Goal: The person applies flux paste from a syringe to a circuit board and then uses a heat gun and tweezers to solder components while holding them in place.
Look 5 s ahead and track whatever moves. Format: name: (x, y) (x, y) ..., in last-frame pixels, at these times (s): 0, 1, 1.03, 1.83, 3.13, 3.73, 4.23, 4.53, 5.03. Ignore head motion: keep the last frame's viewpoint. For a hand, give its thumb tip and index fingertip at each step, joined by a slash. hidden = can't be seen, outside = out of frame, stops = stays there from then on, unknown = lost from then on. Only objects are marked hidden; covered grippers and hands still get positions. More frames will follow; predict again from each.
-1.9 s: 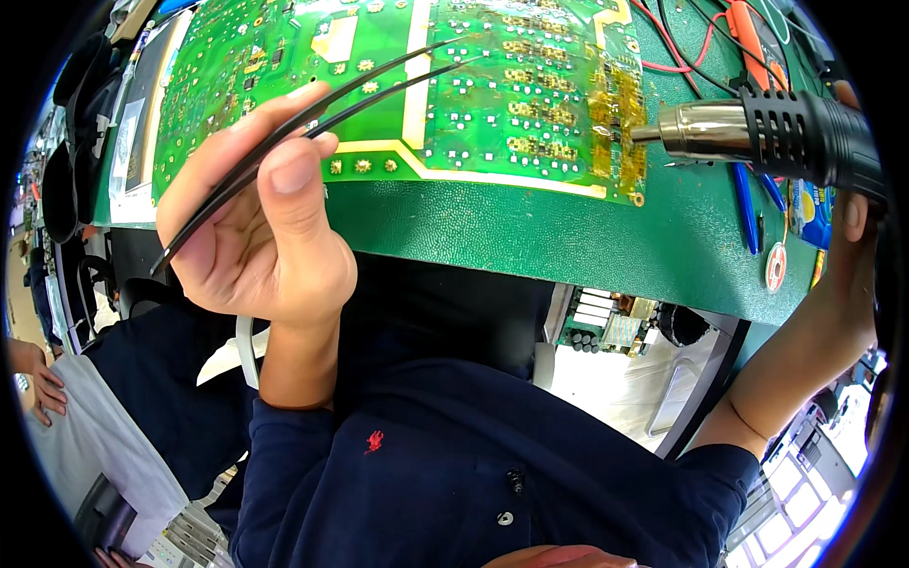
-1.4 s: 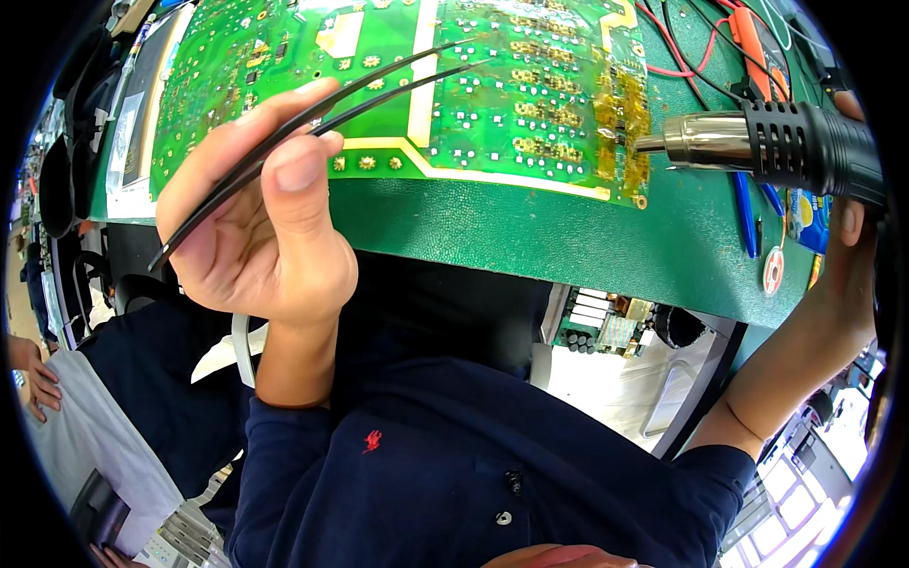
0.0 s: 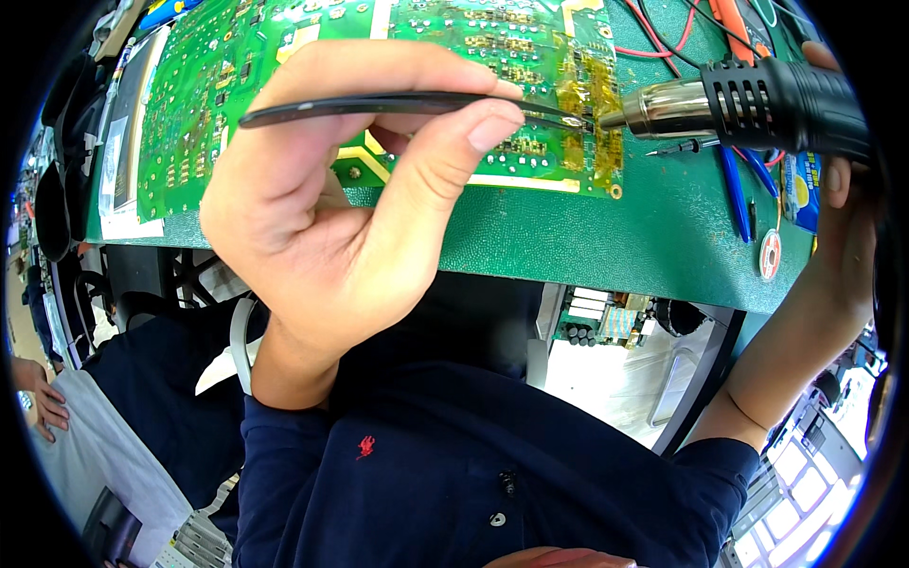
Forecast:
black tweezers: (419, 102) (418, 92) (419, 89) (430, 63) (427, 64) (426, 73) (424, 86) (419, 84) (427, 74)
left hand: (483, 109)/(457, 56) (472, 99)/(445, 54) (473, 97)/(446, 54) (451, 69)/(436, 37) (450, 75)/(447, 42) (458, 82)/(453, 49) (472, 100)/(472, 50) (446, 102)/(443, 60) (441, 88)/(440, 51)

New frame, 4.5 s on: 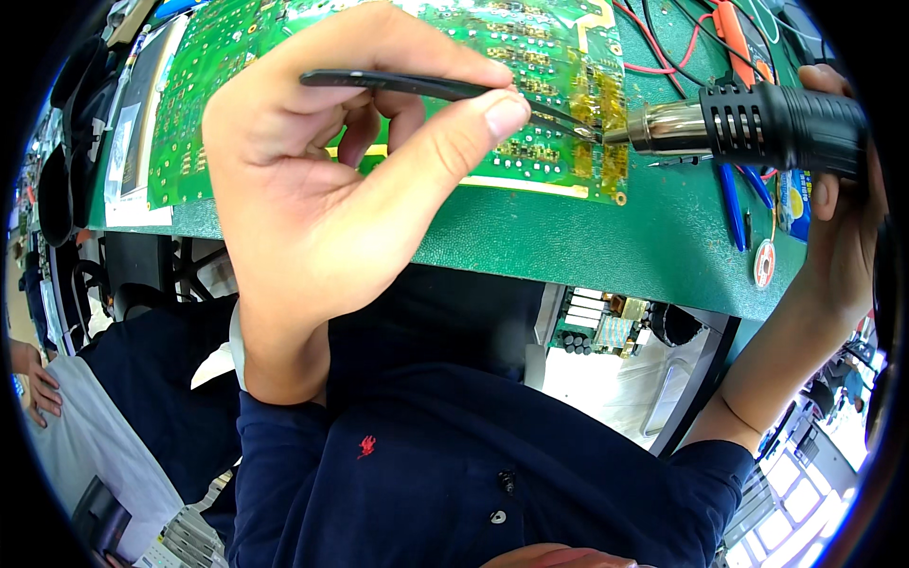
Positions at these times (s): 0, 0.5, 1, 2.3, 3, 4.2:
black tweezers: (454, 89) (461, 81) (468, 60) (458, 83) (458, 104) (463, 111)
left hand: (478, 108)/(479, 69) (472, 95)/(474, 60) (477, 74)/(470, 49) (471, 97)/(473, 61) (482, 118)/(484, 76) (485, 129)/(495, 90)

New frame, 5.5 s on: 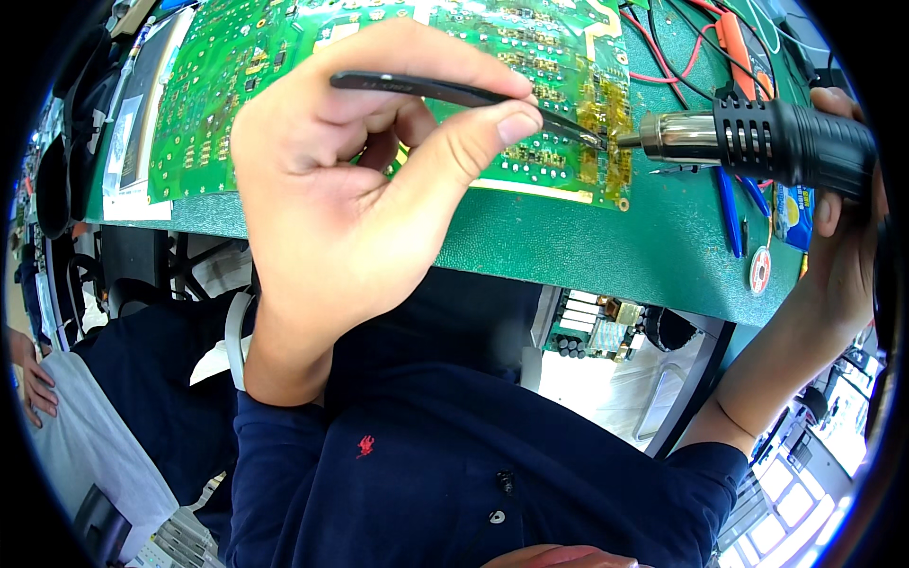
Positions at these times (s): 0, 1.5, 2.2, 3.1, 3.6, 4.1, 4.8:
black tweezers: (474, 97) (462, 86) (463, 104) (480, 142) (402, 134) (446, 144) (464, 98)
black heat gun with metal nozzle: (754, 138) (749, 138) (749, 138) (761, 136) (749, 123) (744, 123) (740, 123)
left hand: (486, 114)/(490, 72) (529, 104)/(494, 40) (470, 118)/(432, 81) (497, 161)/(464, 126) (420, 154)/(360, 121) (458, 155)/(420, 106) (472, 112)/(438, 69)

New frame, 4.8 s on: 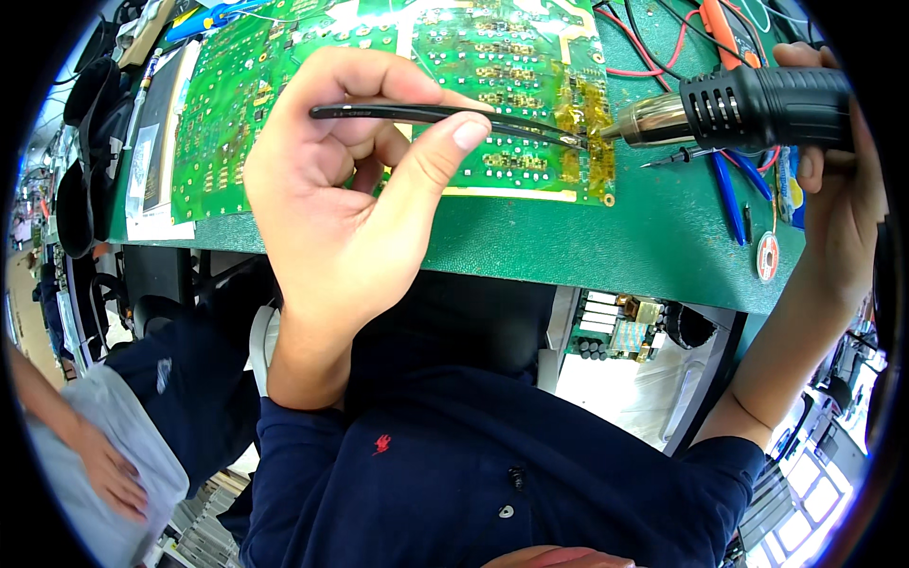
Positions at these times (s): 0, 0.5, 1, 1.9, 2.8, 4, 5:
black tweezers: (447, 115) (445, 119) (447, 123) (446, 129) (418, 124) hidden (448, 126)
left hand: (457, 127)/(422, 92) (452, 127)/(413, 100) (455, 129)/(420, 100) (451, 137)/(426, 109) (419, 134)/(378, 107) unknown

